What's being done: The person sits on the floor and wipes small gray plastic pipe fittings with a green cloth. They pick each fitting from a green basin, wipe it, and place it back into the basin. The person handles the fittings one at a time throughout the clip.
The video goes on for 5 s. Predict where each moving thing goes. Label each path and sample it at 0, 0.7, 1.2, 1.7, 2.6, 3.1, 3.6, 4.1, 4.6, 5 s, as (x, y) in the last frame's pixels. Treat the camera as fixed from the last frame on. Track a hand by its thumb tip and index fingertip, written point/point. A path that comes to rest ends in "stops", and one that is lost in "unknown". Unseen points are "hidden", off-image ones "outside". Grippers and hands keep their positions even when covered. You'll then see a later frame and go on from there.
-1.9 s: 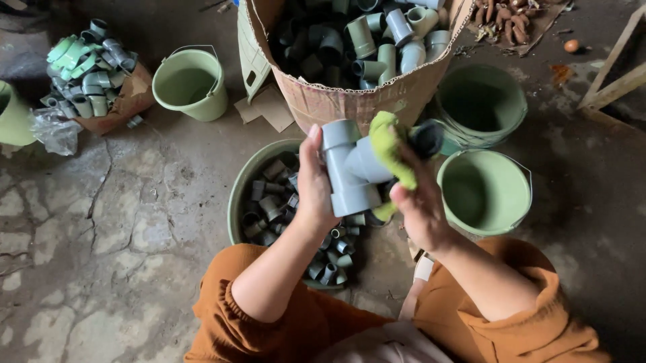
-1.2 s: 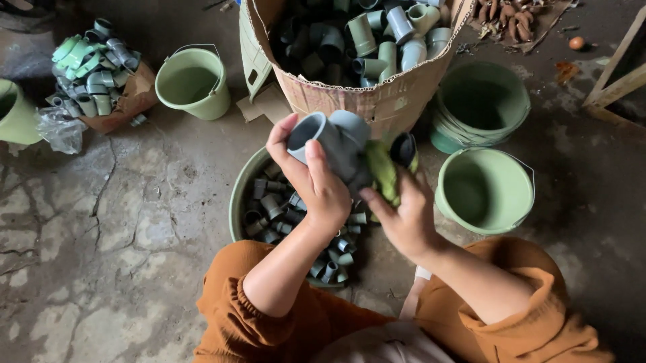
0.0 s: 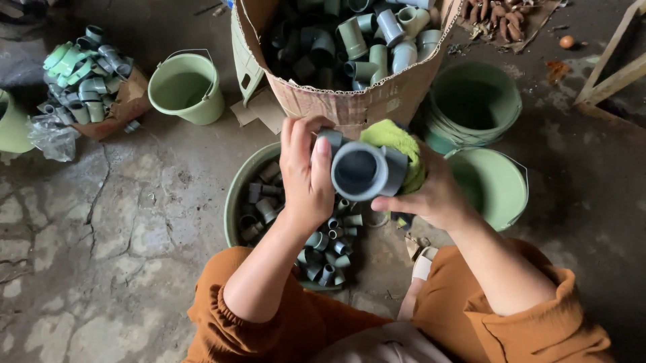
green cloth with dark trim: (396, 151) (394, 164) (397, 140) (364, 170) (401, 137) (389, 144) (398, 165) (401, 140) (384, 180) (406, 136)
large gray tee pipe fitting: (363, 167) (343, 143) (368, 143) (339, 138) (383, 176) (359, 180) (356, 163) (360, 150) (340, 138) (361, 158)
left hand: (320, 141)/(331, 127) (304, 126)/(327, 116) (342, 147)/(347, 159) (309, 129)/(324, 137) (342, 149)/(350, 145) (343, 140)/(357, 153) (336, 127)/(357, 149) (336, 135)/(326, 142) (349, 133)/(312, 121) (382, 161)/(349, 135)
right hand: (370, 208)/(383, 149) (360, 191)/(385, 147) (391, 156)/(386, 119) (353, 199)/(343, 187) (407, 139)/(389, 122) (388, 158)/(372, 148) (354, 190)/(381, 173) (394, 150)/(401, 134) (403, 161)/(399, 178) (403, 155)/(393, 142)

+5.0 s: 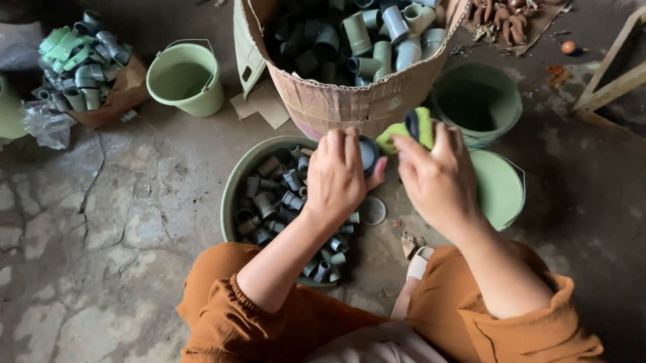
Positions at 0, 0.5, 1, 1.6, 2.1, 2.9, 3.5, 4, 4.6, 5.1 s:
green cloth with dark trim: (409, 133) (394, 148) (421, 132) (395, 171) (364, 174) (403, 136) (363, 202) (442, 141) (470, 124) (460, 127)
large gray tee pipe fitting: (363, 153) (345, 149) (354, 148) (341, 141) (334, 136) (323, 137) (327, 131) (319, 141) (296, 88) (384, 60)
left hand: (384, 157)/(352, 129) (357, 138)/(337, 137) (322, 124)/(340, 147) (308, 131)/(326, 148) (307, 139)/(324, 151) (297, 141)/(312, 150) (289, 131)/(310, 132) (292, 130)/(315, 151) (266, 81)/(285, 85) (378, 106)/(379, 101)
right hand: (405, 151)/(396, 138) (380, 165)/(386, 158) (407, 147)/(400, 138) (389, 152)/(380, 144) (348, 185)/(350, 180) (385, 156)/(377, 135) (359, 168)/(352, 168) (450, 102)/(443, 112) (483, 87)/(472, 97) (485, 96)/(470, 100)

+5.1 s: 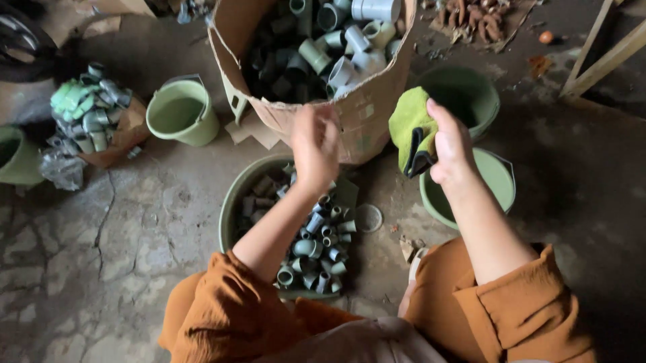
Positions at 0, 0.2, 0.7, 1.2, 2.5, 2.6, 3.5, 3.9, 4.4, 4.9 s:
green cloth with dark trim: (414, 131) (413, 130) (410, 138) (404, 137) (351, 144) (346, 145) (367, 146) (362, 180) (364, 169) (325, 167)
teal elbow pipe fitting: (308, 249) (308, 249) (308, 249) hidden (310, 160) (300, 157) (299, 158) (282, 163) (266, 148) (285, 144)
left hand: (333, 122)/(334, 117) (356, 246)/(357, 243) (315, 256)/(316, 252) (314, 244)/(314, 240) (341, 157)/(330, 155) (329, 154)/(320, 154) (323, 153)/(319, 146) (320, 166)/(306, 140) (301, 145)/(285, 130) (282, 135)/(318, 140)
right hand: (429, 101)/(421, 105) (426, 104)/(412, 106) (419, 110)/(417, 110) (413, 115)/(411, 114) (332, 156)/(349, 132) (332, 167)/(344, 143) (358, 157)/(352, 148) (344, 145)/(339, 139) (375, 147)/(356, 148) (324, 193)/(316, 188)

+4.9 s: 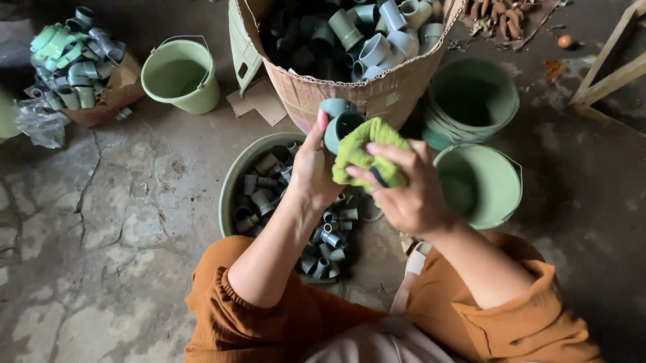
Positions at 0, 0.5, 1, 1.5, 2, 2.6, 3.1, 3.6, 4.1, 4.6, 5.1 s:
green cloth with dark trim: (370, 153) (406, 136) (418, 138) (412, 149) (395, 147) (412, 141) (414, 140) (398, 140) (399, 140) (390, 152) (396, 191)
teal elbow pipe fitting: (341, 123) (365, 151) (373, 155) (358, 136) (351, 144) (396, 170) (360, 126) (353, 140) (326, 135) (367, 165) (368, 172)
left hand: (319, 113)/(355, 123) (367, 143)/(370, 131) (368, 150)/(371, 125) (373, 145)/(358, 121) (359, 155)/(343, 133) (382, 188)/(383, 140) (360, 144)/(351, 117) (358, 143)/(351, 139) (295, 121)/(314, 114) (360, 154)/(346, 130) (342, 158)/(347, 135)
right hand: (365, 181)/(357, 174) (406, 156)/(388, 142) (417, 150)/(403, 138) (417, 152)/(400, 141) (392, 167)/(379, 160) (407, 138)/(394, 135) (428, 121)/(414, 114) (365, 170)/(388, 133) (396, 165)/(387, 153) (405, 155)/(386, 132) (399, 157)/(380, 156)

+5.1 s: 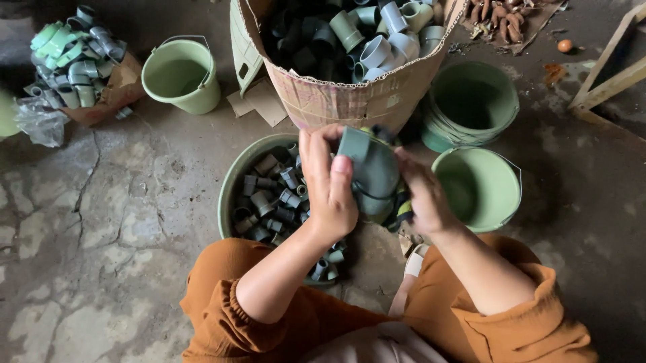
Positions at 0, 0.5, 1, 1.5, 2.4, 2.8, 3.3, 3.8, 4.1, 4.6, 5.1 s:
green cloth with dark trim: (396, 192) (400, 173) (374, 154) (404, 135) (413, 137) (409, 131) (413, 130) (405, 143) (404, 144) (401, 148) (386, 152)
teal elbow pipe fitting: (368, 171) (334, 135) (338, 134) (307, 49) hidden hidden hidden hidden hidden hidden hidden
teal tee pipe fitting: hidden hidden hidden hidden (281, 260) (281, 260) (296, 223) (323, 157) (353, 158) (323, 140) (259, 182)
left hand: (343, 158)/(348, 135) (300, 116)/(322, 117) (322, 121)/(322, 136) (305, 44)/(284, 46) (308, 248)/(304, 244) (302, 247)/(299, 240) (302, 231)/(285, 227) (311, 152)/(312, 148) (349, 130)/(345, 134) (317, 125)/(306, 133) (257, 175)/(243, 183)
right hand: (399, 157)/(380, 156) (416, 140)/(399, 149) (368, 180)/(352, 162) (397, 134)/(384, 128) (411, 123)/(405, 117) (405, 123)/(398, 116) (411, 124)/(403, 117) (406, 124)/(399, 114) (413, 115)/(408, 110) (403, 125)/(403, 121) (382, 124)/(383, 119)

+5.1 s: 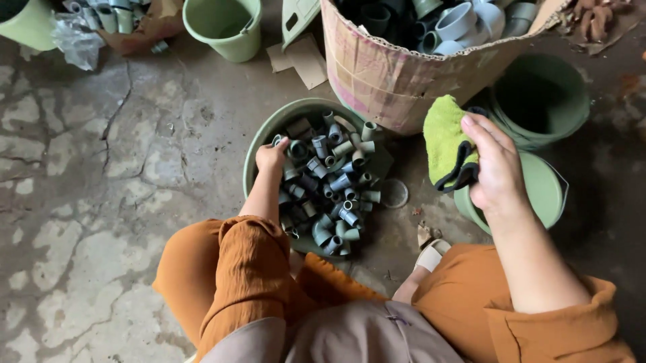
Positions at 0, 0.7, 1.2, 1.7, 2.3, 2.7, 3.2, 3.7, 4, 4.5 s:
green cloth with dark trim: (449, 144) (411, 168) (400, 193) (393, 182) (406, 172) (434, 128) (448, 138) (360, 197) (335, 174) (444, 138)
teal tee pipe fitting: (291, 148) (353, 106) (383, 127) (394, 119) (393, 122) (386, 145) (407, 115) (340, 158) (344, 142) hidden
small gray pipe adapter: hidden hidden (379, 144) (382, 135) (347, 150) (349, 140) (350, 130) (300, 96) (300, 92) (373, 113)
left hand: (291, 141)/(274, 147) (354, 103)/(340, 91) (392, 167)/(369, 114) (361, 163)/(332, 143) (354, 156)/(338, 146) (346, 142)/(356, 137) (329, 133)/(335, 136) (275, 98)/(283, 101) (278, 93)/(286, 99) (373, 114)/(368, 119)
right hand: (455, 113)/(454, 108) (405, 145)/(404, 123) (394, 163)/(377, 155) (388, 157)/(388, 149) (386, 165)/(399, 135) (398, 156)/(417, 120) (404, 144)/(432, 110) (342, 173)/(352, 173) (325, 156)/(336, 147) (465, 137)/(501, 85)

